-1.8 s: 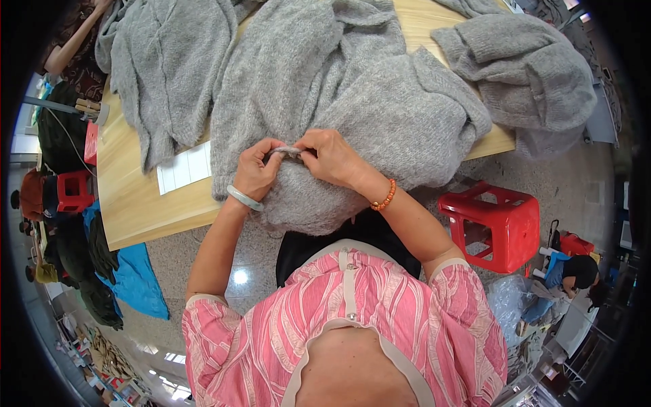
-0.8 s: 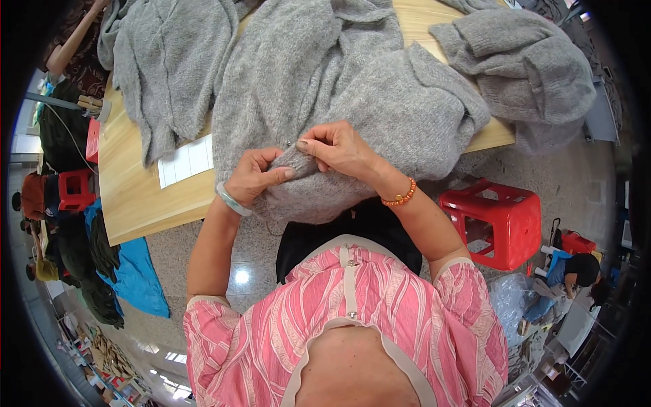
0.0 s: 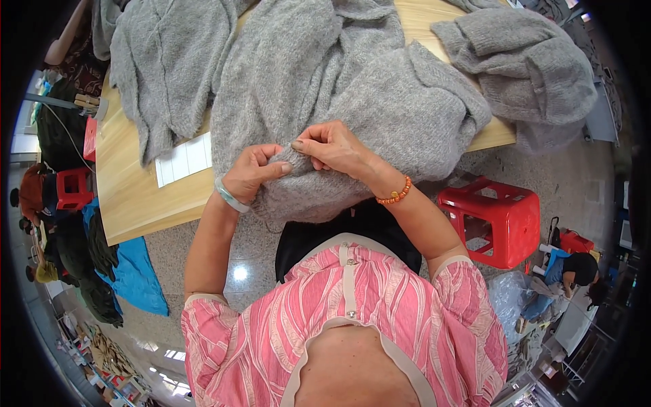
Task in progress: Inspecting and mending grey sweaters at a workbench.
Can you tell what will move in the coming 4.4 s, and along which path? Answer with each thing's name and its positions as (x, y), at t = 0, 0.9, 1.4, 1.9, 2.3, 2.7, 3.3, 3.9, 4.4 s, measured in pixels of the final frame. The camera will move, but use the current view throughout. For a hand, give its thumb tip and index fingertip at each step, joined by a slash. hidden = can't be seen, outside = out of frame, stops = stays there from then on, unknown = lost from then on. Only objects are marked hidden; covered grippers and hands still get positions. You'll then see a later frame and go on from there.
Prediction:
grey knit cardigan: (341, 103) (340, 103) (339, 100) (336, 101) (331, 102) (331, 102) stops
left hand: (288, 168)/(295, 158) (280, 152)/(283, 152) (290, 166)/(289, 155) (283, 175)/(281, 161) (283, 179)/(281, 163) (282, 181)/(281, 164) (285, 178)/(284, 160) (289, 174)/(288, 165) (294, 185)/(292, 176)
right hand: (294, 143)/(297, 154) (293, 151)/(295, 144) (303, 157)/(301, 149) (305, 169)/(301, 163) (311, 177)/(302, 171) (311, 180)/(303, 174) (304, 172)/(296, 163) (303, 165)/(303, 156) (308, 169)/(303, 159)

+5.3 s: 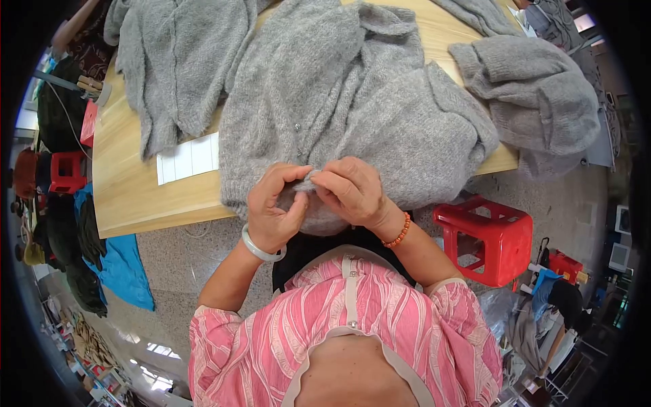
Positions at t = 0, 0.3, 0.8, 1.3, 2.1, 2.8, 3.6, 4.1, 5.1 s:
grey knit cardigan: (349, 115) (347, 116) (345, 119) (343, 116) (350, 114) (337, 107) (372, 108) (370, 107) (361, 113)
left hand: (302, 192)/(305, 170) (300, 193)/(305, 175) (305, 208)/(310, 191) (310, 205)/(314, 189) (296, 154)/(293, 148) (297, 154)/(294, 151) (290, 153)/(295, 152) (288, 155)/(299, 152) (297, 168)/(301, 157)
right hand: (320, 183)/(319, 174) (320, 185)/(316, 176) (321, 194)/(321, 184) (328, 192)/(328, 184) (321, 182)/(319, 172) (323, 182)/(317, 173) (302, 173)/(307, 162) (301, 174)/(298, 159) (315, 167)/(314, 156)

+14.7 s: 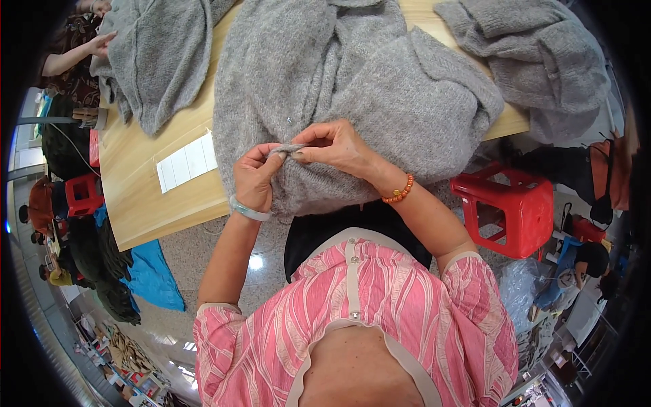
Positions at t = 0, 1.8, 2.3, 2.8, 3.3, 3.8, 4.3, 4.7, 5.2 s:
left hand: (280, 154)/(280, 145) (279, 155)/(277, 148) (280, 155)/(279, 147) (288, 169)/(285, 165) (284, 161)/(282, 159) (262, 145)/(258, 140) (275, 152)/(268, 148) (278, 154)/(273, 151) (280, 153)/(274, 150)
right hand: (300, 153)/(294, 146) (300, 151)/(294, 150) (298, 153)/(297, 152) (300, 155)/(298, 153) (294, 158)/(295, 153) (273, 141)/(269, 139) (283, 142)/(279, 138) (286, 144)/(285, 140) (287, 144)/(287, 140)

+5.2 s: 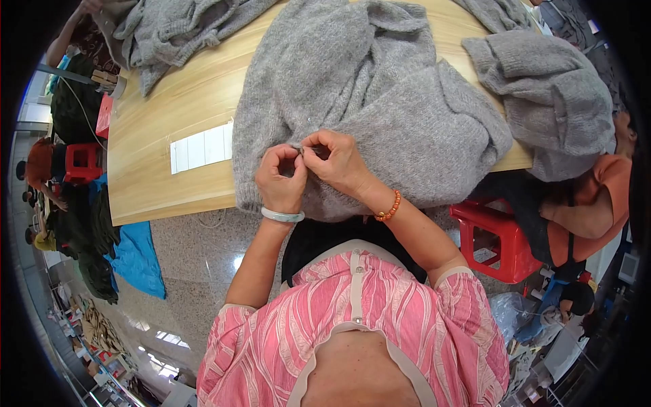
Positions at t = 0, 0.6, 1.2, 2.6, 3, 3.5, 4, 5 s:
grey knit cardigan: (363, 110) (364, 110) (364, 109) (365, 110) (367, 110) (356, 106) (349, 110) (355, 110)
left hand: (299, 156)/(293, 152) (300, 154)/(294, 149) (301, 157)/(296, 152) (301, 159)/(297, 151) (295, 153)/(297, 146) (298, 155)/(296, 136) (300, 123)/(299, 117) (296, 119)/(294, 119)
right hand: (307, 149)/(308, 144) (306, 148)/(307, 143) (307, 147)/(305, 149) (311, 150)/(309, 151) (311, 140)/(307, 141) (306, 145)/(300, 142) (328, 140)/(321, 130) (343, 406)/(310, 391)

